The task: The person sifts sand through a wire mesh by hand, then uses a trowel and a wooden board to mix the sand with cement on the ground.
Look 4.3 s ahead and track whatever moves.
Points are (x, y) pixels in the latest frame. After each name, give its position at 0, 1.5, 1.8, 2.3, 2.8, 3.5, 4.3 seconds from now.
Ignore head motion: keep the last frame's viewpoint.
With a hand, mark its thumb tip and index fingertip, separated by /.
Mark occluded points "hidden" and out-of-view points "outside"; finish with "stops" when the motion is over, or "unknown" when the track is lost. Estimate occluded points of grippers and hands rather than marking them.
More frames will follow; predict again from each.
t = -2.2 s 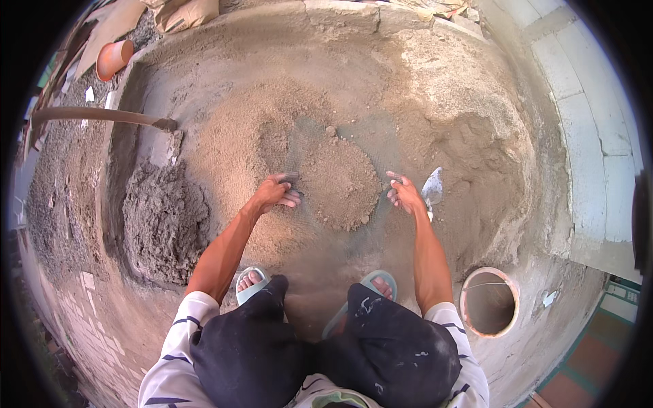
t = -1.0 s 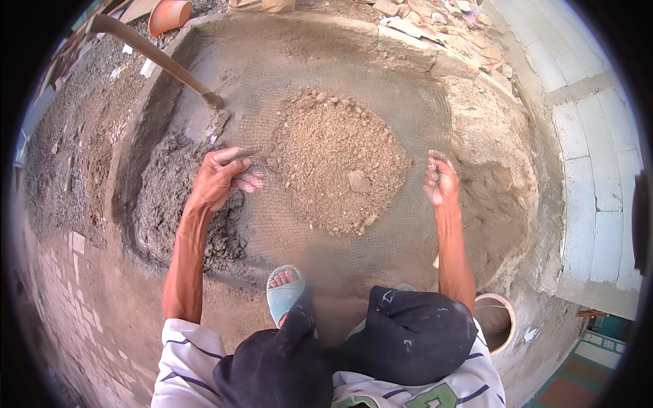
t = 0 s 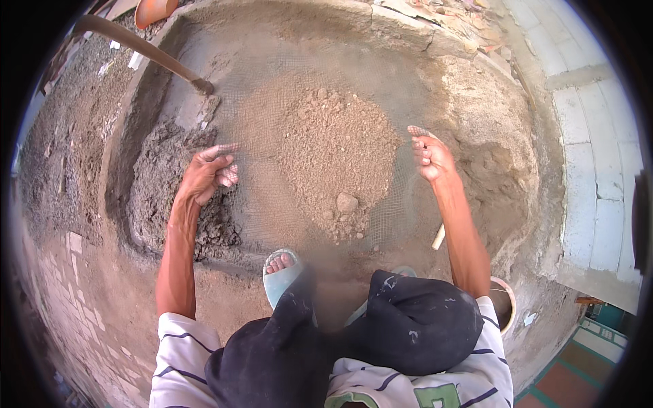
green wire mesh sieve: (324, 155) (317, 174) (314, 165) (311, 166) (318, 162) (316, 175) (322, 173)
left hand: (233, 158)/(240, 149) (237, 190)/(242, 180) (232, 180)/(237, 172) (233, 178)/(238, 170) (236, 174)/(241, 166) (239, 182)/(245, 172) (244, 180)/(249, 172)
right hand: (417, 137)/(413, 129) (405, 154)/(402, 147) (405, 154)/(402, 147) (402, 152)/(398, 145) (407, 149)/(403, 142) (406, 167)/(402, 159) (414, 164)/(411, 158)

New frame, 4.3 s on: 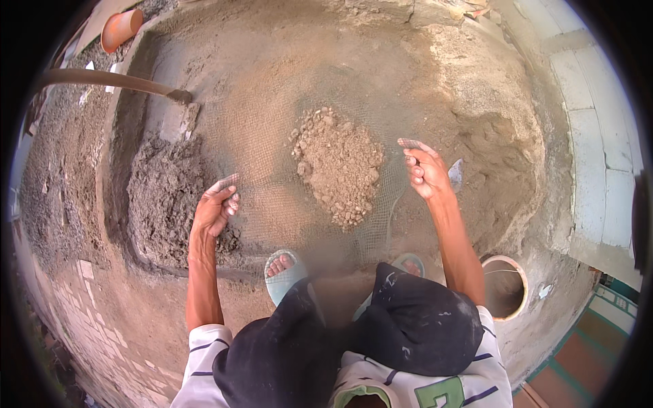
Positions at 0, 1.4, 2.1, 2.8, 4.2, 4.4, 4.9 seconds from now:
green wire mesh sieve: (318, 168) (318, 175) (322, 160) (222, 165) (54, 201) (49, 204) (43, 209)
left hand: (239, 184)/(244, 174) (234, 193)/(239, 180) (216, 188)/(222, 174) (151, 189)/(159, 176) (55, 218)/(52, 214) (52, 223)/(48, 220) (49, 234)/(46, 231)
right hand: (417, 149)/(413, 142) (397, 134)/(391, 128) (399, 113)/(392, 106) (313, 109)/(309, 98) (61, 192)/(55, 186) (59, 195)/(51, 193) (56, 188)/(47, 186)

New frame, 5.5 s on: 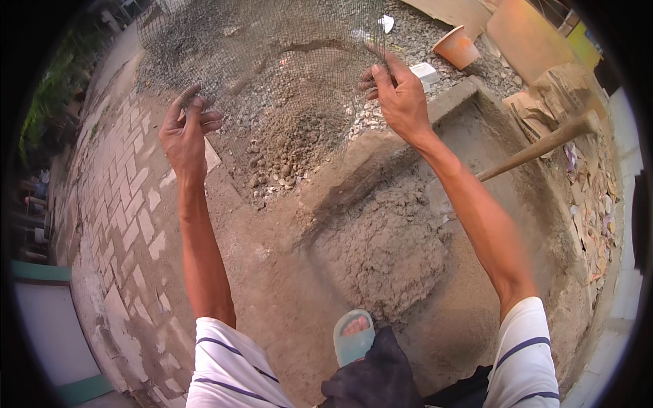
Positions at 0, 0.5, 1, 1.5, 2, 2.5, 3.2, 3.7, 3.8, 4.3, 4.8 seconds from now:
green wire mesh sieve: (281, 66) (517, 317) (546, 377) (531, 383) (542, 392) (545, 379) (548, 366) (548, 353) (550, 351) (553, 351) (554, 355)
metal trowel with pale handle: (506, 381) (506, 381) (506, 381) (498, 377) (482, 403) (490, 401) (489, 388) (491, 373) (496, 378) (510, 339) (512, 333)
left hand: (202, 100)/(201, 88) (413, 310)/(405, 282) (511, 324)/(511, 313) (513, 340)/(512, 328) (531, 342)/(530, 331) (533, 329)/(531, 317) (534, 320)/(532, 308) (536, 320)/(534, 304) (537, 321)/(533, 304) (541, 318)/(540, 302) (536, 320)/(535, 304)
right hand: (377, 70)/(374, 50) (542, 284)/(541, 265) (546, 358)/(545, 344) (489, 380)/(494, 380) (481, 402)/(478, 401) (484, 407)/outside (489, 389)/(485, 390) (494, 376)/(490, 377) (494, 379)/(490, 380) (508, 341)/(503, 343) (510, 333)/(504, 334)

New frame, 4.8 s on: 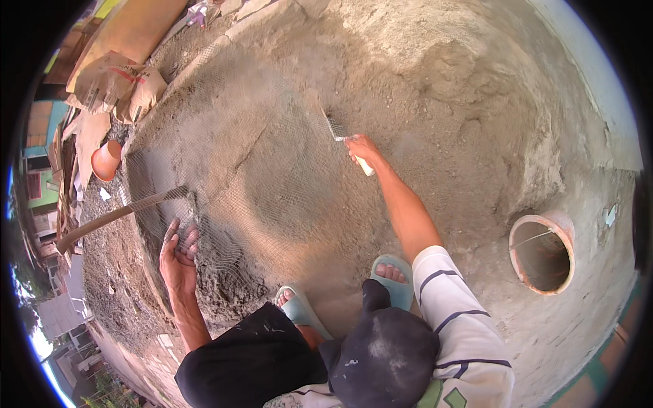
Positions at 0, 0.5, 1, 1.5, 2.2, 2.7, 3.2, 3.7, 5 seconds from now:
green wire mesh sieve: (257, 153) (239, 183) (235, 188) (370, 144) (433, 125) (423, 114) (440, 117) stops
metal trowel with pale handle: (343, 139) (399, 160) (409, 190) (468, 194) (501, 174) (451, 164) (449, 164) (457, 175) (457, 175)
hoe with long wooden handle: (122, 211) (122, 211) (122, 211) (122, 211) (122, 211) (122, 211) (122, 211) (147, 265) (207, 338)
left hand: (172, 239)/(174, 223) (183, 247)/(186, 230) (187, 244)/(190, 227) (296, 196)/(301, 181) (356, 140)/(364, 130) (353, 134)/(345, 127) (102, 208)/(103, 202) (141, 295)/(140, 296) (143, 369)/(144, 364)
right hand: (347, 139)/(350, 146) (408, 159)/(408, 167) (410, 188)/(411, 192) (463, 195)/(465, 195) (491, 200)/(503, 189) (457, 187)/(462, 173) (458, 193)/(465, 180) (309, 215)/(318, 197) (266, 325)/(263, 324)

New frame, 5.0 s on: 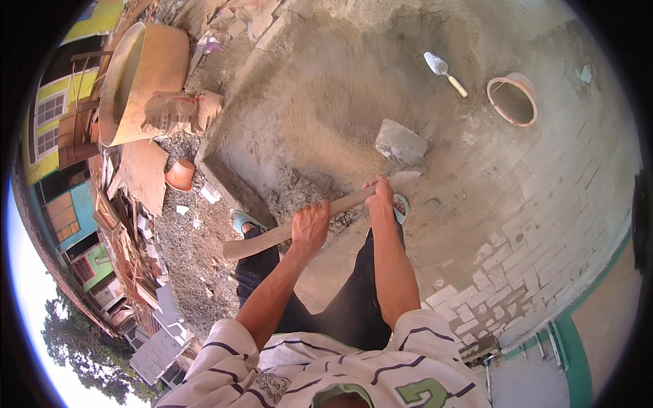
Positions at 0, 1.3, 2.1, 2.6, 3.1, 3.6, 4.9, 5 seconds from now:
hoe with long wooden handle: (342, 205) (263, 164) (308, 193) (310, 155) (239, 175) (317, 175) (339, 153) (339, 135)
left hand: (316, 216)/(317, 211) (222, 162)/(230, 157) (253, 200)/(255, 196) (268, 152)/(273, 150) (202, 195)/(204, 189) (273, 170)/(277, 167) (295, 144)/(300, 143) (300, 129)/(306, 127)
right hand: (376, 175)/(373, 178) (296, 161)/(294, 163) (332, 175)/(333, 178) (345, 148)/(343, 149) (253, 160)/(253, 162) (345, 170)/(343, 173) (370, 151)/(366, 152) (373, 138)/(371, 138)

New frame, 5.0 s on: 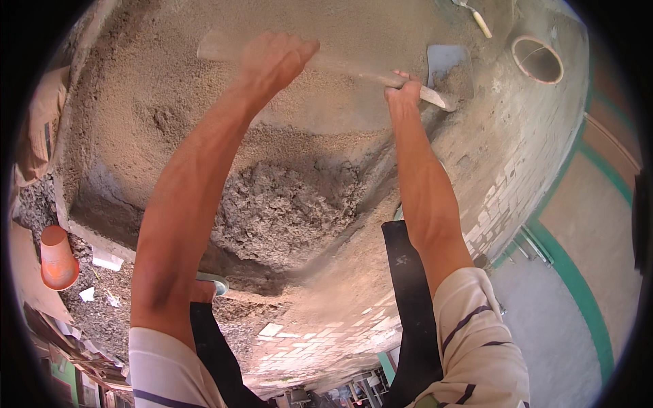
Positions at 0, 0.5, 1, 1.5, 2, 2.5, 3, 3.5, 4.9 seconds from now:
hoe with long wooden handle: (347, 67) (166, 133) (256, 134) (262, 26) (112, 202) (238, 21) (129, 210) (360, 131) (349, 208)
left hand: (291, 53)/(306, 48) (94, 185)/(97, 173) (165, 185)/(170, 172) (182, 44)/(193, 36) (91, 286)/(86, 280) (167, 74)/(172, 71) (127, 319)/(122, 316) (299, 147)/(306, 136) (300, 254)/(305, 234)
right hand: (413, 77)/(407, 76) (238, 82)/(234, 87) (311, 94)/(312, 101) (346, 19)/(341, 16) (123, 145)/(127, 148) outside (108, 227)/(118, 224) (394, 108)/(393, 113) (373, 164)/(375, 166)

